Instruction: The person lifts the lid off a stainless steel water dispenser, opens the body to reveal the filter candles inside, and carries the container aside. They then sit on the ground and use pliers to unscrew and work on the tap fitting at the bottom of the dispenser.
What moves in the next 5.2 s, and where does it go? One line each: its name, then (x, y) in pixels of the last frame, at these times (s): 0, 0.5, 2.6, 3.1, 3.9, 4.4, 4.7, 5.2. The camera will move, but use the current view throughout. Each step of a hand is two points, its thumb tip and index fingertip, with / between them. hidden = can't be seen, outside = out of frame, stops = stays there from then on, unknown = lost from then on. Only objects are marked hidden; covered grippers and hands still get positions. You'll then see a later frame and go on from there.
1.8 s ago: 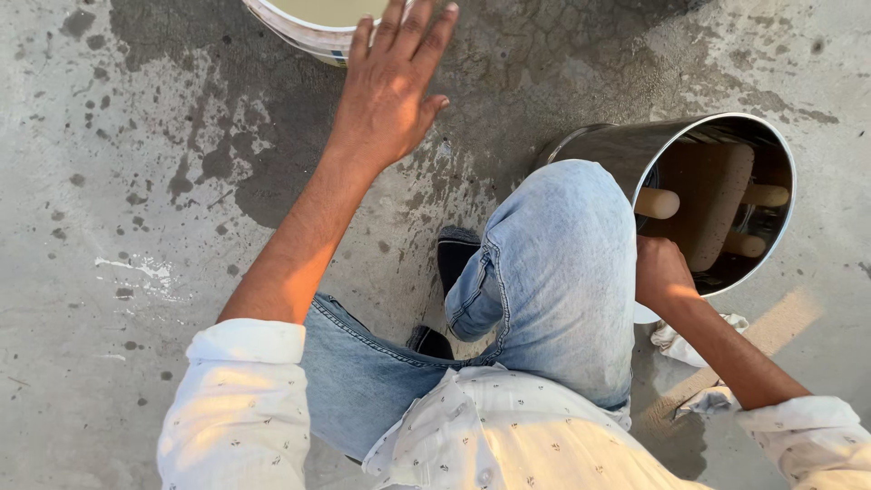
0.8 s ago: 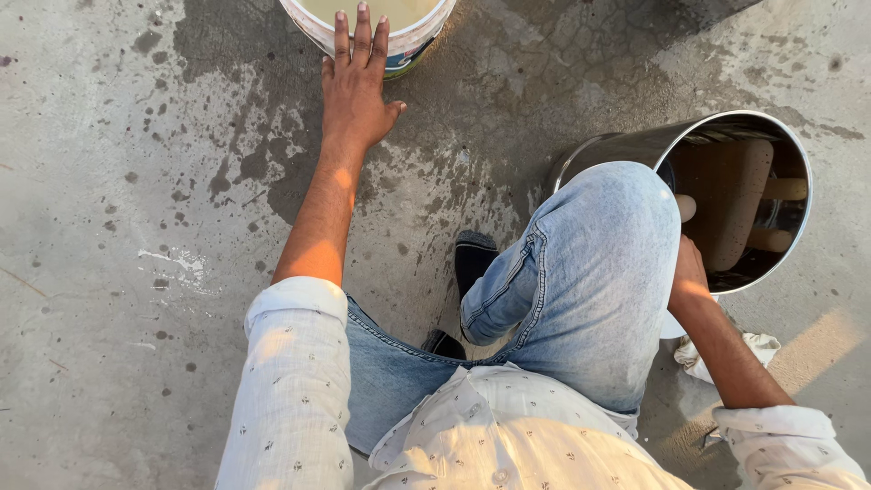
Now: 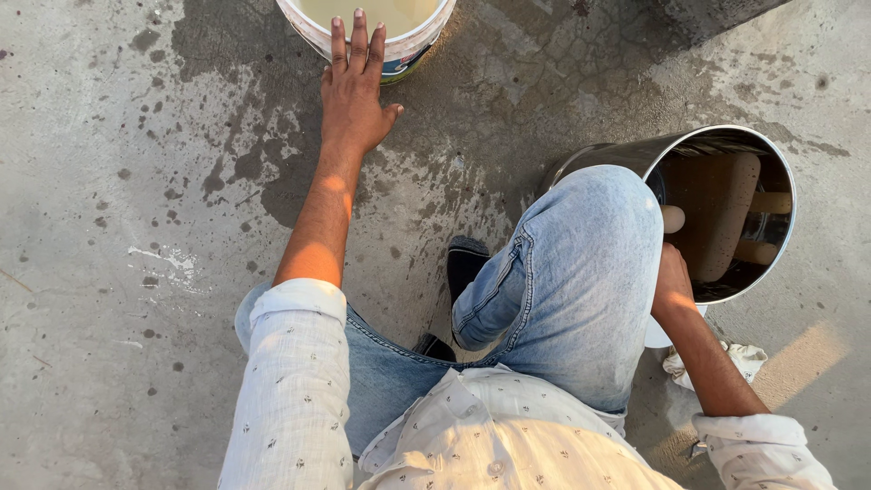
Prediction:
stainless steel filter container: (694, 204) (689, 205) (634, 290) (664, 251) (612, 275) (610, 307) (595, 272) (562, 218)
right hand: (637, 267)/(635, 275) (628, 270)/(632, 274) (641, 305)/(671, 299) (628, 288)/(657, 275) (564, 336)/(560, 339) (551, 361)/(594, 376) (575, 324)/(634, 334) (530, 294)/(586, 301)

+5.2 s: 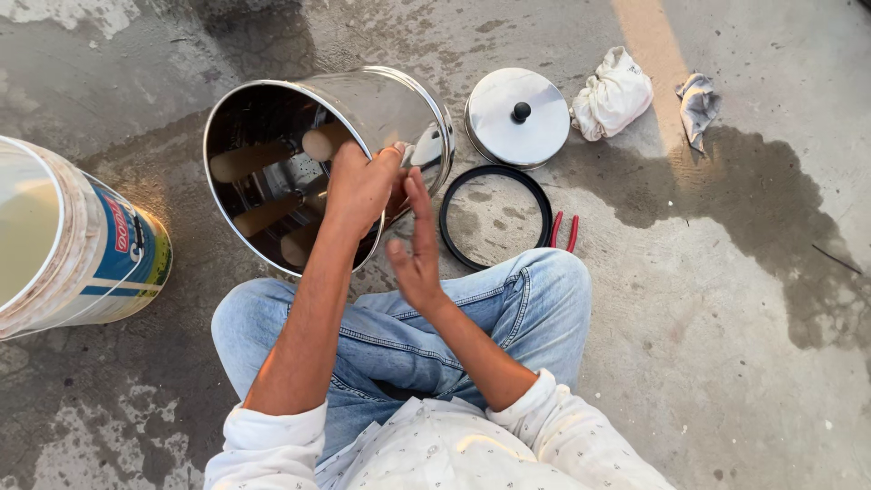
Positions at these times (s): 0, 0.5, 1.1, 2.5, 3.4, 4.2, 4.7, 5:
stainless steel filter container: (324, 166) (359, 203) (327, 223) (421, 297) stops
black rubber ring: (495, 219) (495, 219) (495, 219) (495, 219) (495, 219) (502, 209) (416, 55) (359, 96)
left hand: (398, 147)/(399, 155) (301, 190)/(312, 176) (195, 258)/(209, 240) (353, 119)/(358, 146) (395, 142)/(401, 144) (397, 141)/(394, 142) (401, 146)/(341, 98) (402, 147)/(320, 78)
right hand: (388, 234)/(423, 180) (498, 183)/(457, 176) (467, 182)/(467, 177) (486, 363)/(493, 354) (462, 347)/(466, 342) (456, 172)/(456, 154) (462, 40)/(462, 26) (427, 102)/(432, 97)

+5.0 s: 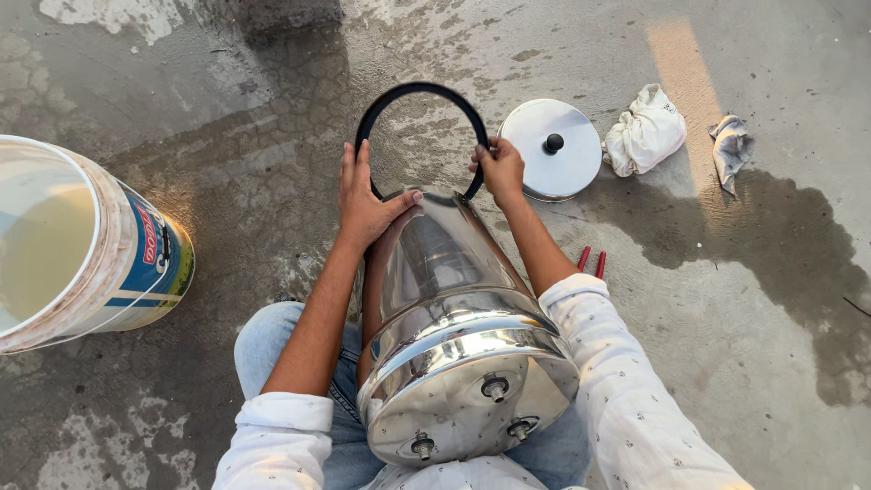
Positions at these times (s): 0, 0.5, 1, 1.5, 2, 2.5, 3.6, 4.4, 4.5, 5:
stainless steel filter container: (456, 331) (457, 323) (454, 269) (451, 250) stops
black rubber ring: (422, 144) (411, 182) (411, 182) (411, 182) hidden hidden hidden hidden hidden hidden
red-handled pliers: (592, 263) (592, 263) (592, 263) (592, 263) (592, 263) (592, 263) (592, 263) (711, 349) (732, 355) (509, 428)
left hand: (445, 183)/(366, 107) (407, 167)/(396, 194) (429, 113)/(408, 158) (417, 127)/(387, 125) (351, 305)/(333, 270) (543, 432)/(584, 349) (551, 444)/(555, 456) (563, 450)/(573, 424) (575, 448)/(588, 409) (527, 429)/(547, 424)
right hand: (467, 134)/(471, 128) (477, 192)/(465, 209) (497, 136)/(467, 151) (504, 155)/(478, 156) (576, 283)/(563, 270) (561, 420)/(549, 328) (588, 297)/(600, 293) (710, 374)/(729, 366) (740, 386)/(766, 373) (550, 368)/(521, 365)

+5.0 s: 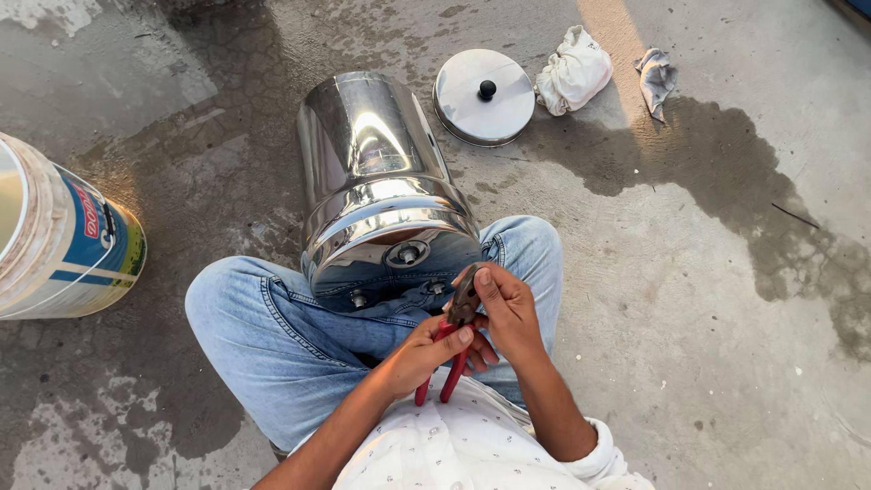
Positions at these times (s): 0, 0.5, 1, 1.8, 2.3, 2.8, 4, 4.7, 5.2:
red-handled pliers: (452, 333) (432, 325) (431, 354) (421, 334) (420, 332) (422, 331) stops
left hand: (468, 330)/(492, 331) (432, 311)/(461, 323) (432, 333)/(460, 304) (415, 301)/(452, 283) (411, 298)/(449, 284) (413, 294)/(451, 286) (416, 302)/(453, 284) (439, 303)/(456, 311) (433, 313)/(445, 314)
right hand: (483, 273)/(460, 279) (457, 367)/(445, 367) (458, 398)/(428, 373) (456, 370)/(426, 345) (449, 368)/(422, 349) (462, 349)/(430, 350) (468, 335)/(412, 373) (462, 343)/(448, 379) (468, 325)/(401, 371)

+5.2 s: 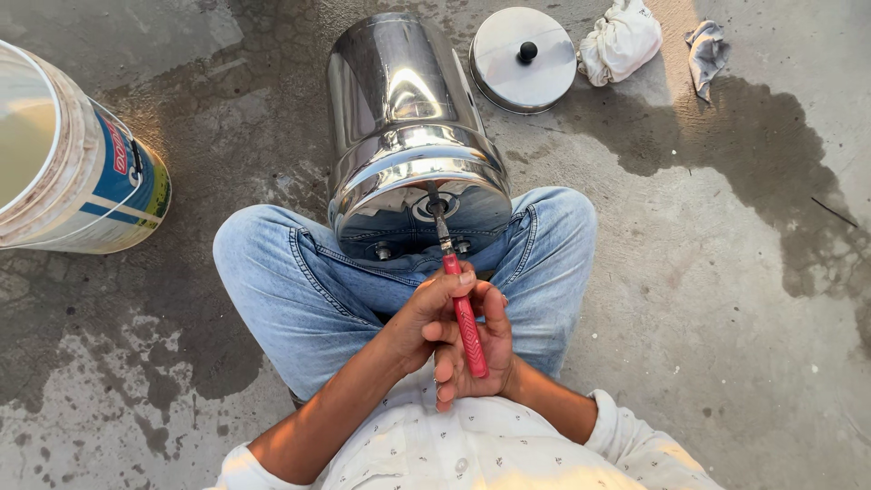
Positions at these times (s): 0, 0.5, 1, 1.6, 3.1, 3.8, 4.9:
red-handled pliers: (457, 290) (473, 284) (475, 301) (464, 286) (454, 288) (464, 288) (492, 305)
left hand: (464, 276)/(473, 279) (453, 289)/(451, 279) (440, 288)/(480, 273) (437, 148)/(451, 128) (456, 157)/(461, 138) (425, 209)/(424, 131) (470, 292)/(489, 285)
right hand: (495, 292)/(426, 332) (494, 285)/(470, 306) (489, 284)/(450, 295) (496, 286)/(458, 293) (438, 301)/(419, 306) (463, 297)/(440, 305) (506, 343)/(492, 343)

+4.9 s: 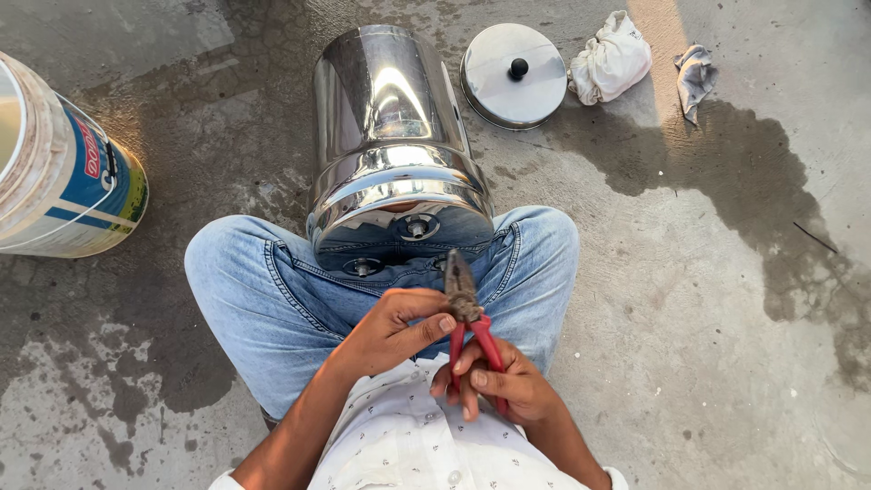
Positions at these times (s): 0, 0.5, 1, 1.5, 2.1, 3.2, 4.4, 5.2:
stainless steel filter container: (397, 152) (400, 157) (398, 153) (426, 105) (413, 57) (415, 58) (411, 84) (411, 84)
red-handled pliers: (470, 329) (533, 169) (518, 185) (587, 67) (546, 33) (554, 1) (583, 72) (376, 305)
left hand: (446, 317)/(467, 309) (302, 192)/(308, 174) (361, 232)/(306, 174) (343, 105)/(294, 32) (332, 10)/outside outside (343, 120)/(341, 86) (326, 256)/(363, 253)
right hand: (482, 368)/(468, 367) (506, 197)/(508, 187) (507, 194)/(496, 183) (558, 96)/(545, 85) (529, 33)/(513, 29) outside/(515, 14) (590, 135)/(572, 110) (341, 347)/(383, 278)

